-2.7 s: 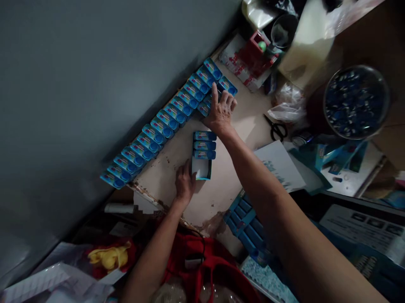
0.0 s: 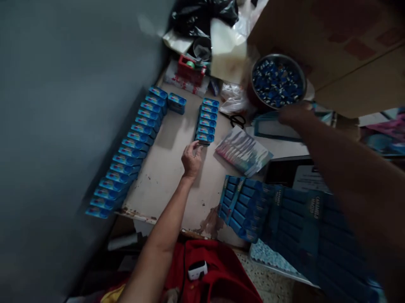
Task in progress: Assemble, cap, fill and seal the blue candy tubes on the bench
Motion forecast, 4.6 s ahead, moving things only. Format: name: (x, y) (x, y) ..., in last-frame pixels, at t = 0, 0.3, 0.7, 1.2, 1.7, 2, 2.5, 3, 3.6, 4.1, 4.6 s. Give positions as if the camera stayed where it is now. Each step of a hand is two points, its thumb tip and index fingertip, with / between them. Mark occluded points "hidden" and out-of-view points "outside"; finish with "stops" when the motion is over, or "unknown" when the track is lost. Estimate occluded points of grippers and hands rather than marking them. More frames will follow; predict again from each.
teal cardboard display tray: hidden (204, 172) (181, 193) (156, 197) (155, 197) (155, 197) (155, 203) (153, 205) (153, 205) (163, 211) (166, 198)
teal cardboard display tray: hidden (215, 176) (193, 181) (203, 185) stops
bunch of blue candy boxes: (102, 203) (102, 203) (102, 203) (102, 203) (111, 207) (101, 204) (155, 188) (155, 187) (162, 182) stops
bunch of blue candy boxes: (116, 177) (116, 177) (116, 177) (116, 177) (116, 177) (116, 177) (116, 177) (116, 177) (118, 183) (163, 211) (164, 205)
left hand: (202, 143)/(199, 140) (207, 201)/(196, 175) (178, 216)/(176, 200) (144, 217)/(139, 207) (108, 197)/(110, 191) (102, 203)/(105, 196) (151, 203)/(148, 192) (120, 191)/(120, 184) (114, 177)/(118, 172) (159, 238)/(153, 213) (163, 212)/(157, 198)

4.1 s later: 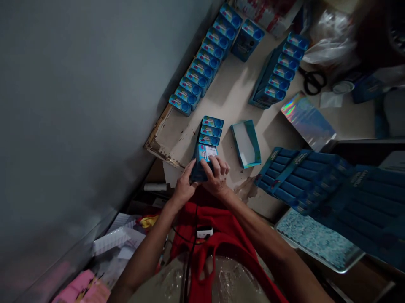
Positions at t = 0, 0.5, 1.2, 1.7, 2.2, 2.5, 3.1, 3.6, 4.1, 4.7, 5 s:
teal cardboard display tray: (204, 160) (207, 150) (203, 147) (204, 148) (188, 138) (190, 135) stops
teal cardboard display tray: (246, 144) (246, 144) (246, 144) (246, 144) (246, 144) (244, 142) (236, 146) stops
bunch of blue candy boxes: (211, 131) (211, 131) (211, 131) (208, 125) (201, 121) stops
bunch of blue candy boxes: (205, 160) (206, 156) (201, 155) (203, 153) (177, 139) stops
bunch of blue candy boxes: (185, 96) (185, 96) (179, 93) (239, 107) (291, 121) (272, 117) (249, 128) (245, 126) (256, 122) stops
bunch of blue candy boxes: (202, 68) (202, 68) (202, 68) (202, 68) (202, 68) (202, 68) (202, 68) (202, 68) (202, 68) (196, 71) (224, 137)
left hand: (199, 181)/(196, 159) (204, 162)/(198, 148) (186, 82)/(181, 79) (205, 173)/(186, 159) (178, 154)/(157, 143) (249, 170)/(252, 161) (223, 159)/(225, 162) (228, 163)/(228, 164) (209, 164)/(216, 159) (208, 172)/(213, 168) (204, 167)/(205, 161)
right hand: (200, 175)/(199, 163) (203, 166)/(201, 146) (178, 104)/(187, 85) (227, 126)/(250, 84) (281, 127)/(324, 110) (263, 128)/(290, 99) (246, 141)/(256, 113) (240, 141)/(254, 112) (180, 82)/(190, 55) (188, 74)/(199, 45) (217, 147)/(218, 122)

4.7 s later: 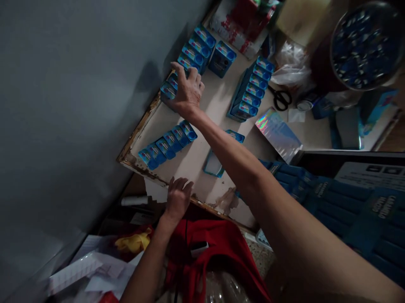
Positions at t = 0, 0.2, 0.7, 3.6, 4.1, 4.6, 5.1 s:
teal cardboard display tray: hidden hidden hidden hidden hidden (229, 111) (205, 108)
bunch of blue candy boxes: (173, 88) (200, 156) (220, 166) (138, 150) stops
left hand: (189, 188)/(193, 184) (182, 185)/(184, 177) (214, 182)/(208, 167) (212, 156)/(211, 145) (212, 156)/(210, 141) (205, 168)/(207, 159) (191, 183)/(198, 179)
right hand: (163, 91)/(174, 64) (193, 166)/(192, 143) (213, 176)/(209, 168) unknown

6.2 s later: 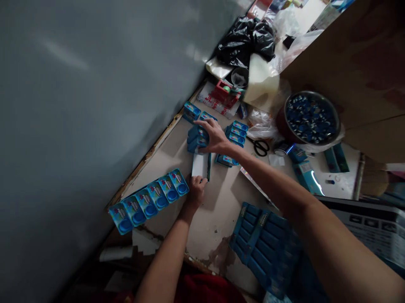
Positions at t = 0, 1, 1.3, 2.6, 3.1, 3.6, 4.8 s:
teal cardboard display tray: (201, 163) (203, 166) (202, 165) (202, 167) (206, 163) (210, 159) hidden
bunch of blue candy boxes: (198, 137) (211, 141) (211, 141) (211, 141) (211, 141) (211, 141) hidden
blue candy box: (208, 118) (208, 114) (196, 103) hidden hidden hidden hidden
right hand: (197, 150)/(193, 123) (211, 115)/(211, 107) (193, 100)/(197, 99) (205, 165)/(197, 154) unknown

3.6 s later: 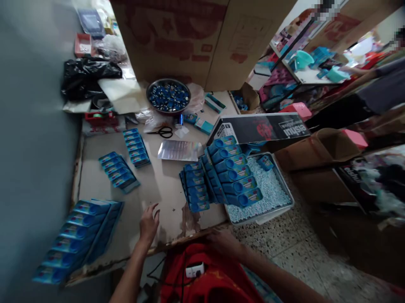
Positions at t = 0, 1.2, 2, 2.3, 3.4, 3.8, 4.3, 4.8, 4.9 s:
uncapped blue candy box: hidden (253, 174) (244, 174) (249, 180) (254, 183) (254, 180) (264, 176) (276, 172) (274, 174)
handful of pale blue candies: hidden hidden (263, 179) (277, 172) hidden hidden hidden hidden hidden
left hand: (159, 211)/(160, 205) (253, 181)/(255, 168) (240, 164)/(240, 172) (243, 172)/(250, 179) (248, 173)/(254, 179) (258, 189)/(252, 177) unknown

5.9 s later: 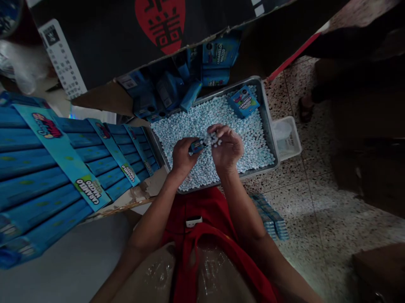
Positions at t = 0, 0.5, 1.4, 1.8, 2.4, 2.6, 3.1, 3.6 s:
uncapped blue candy box: (197, 146) (182, 141) (188, 149) (190, 150) (179, 154) (184, 154) (190, 151) (180, 190)
handful of pale blue candies: hidden hidden hidden hidden (205, 143) (213, 145) (216, 139) hidden
left hand: (202, 150)/(200, 141) (189, 146)/(183, 137) (192, 153)/(190, 145) (188, 152)/(185, 144) (184, 157)/(177, 149) (189, 159)/(183, 150) (190, 157)/(187, 147) (184, 199)/(182, 185)
right hand: (231, 133)/(213, 139) (199, 167)/(199, 152) (217, 136)/(203, 140) (212, 146)/(207, 142) (199, 142)/(202, 141) (216, 132)/(210, 136) (223, 129)/(212, 132) (222, 168)/(228, 158)

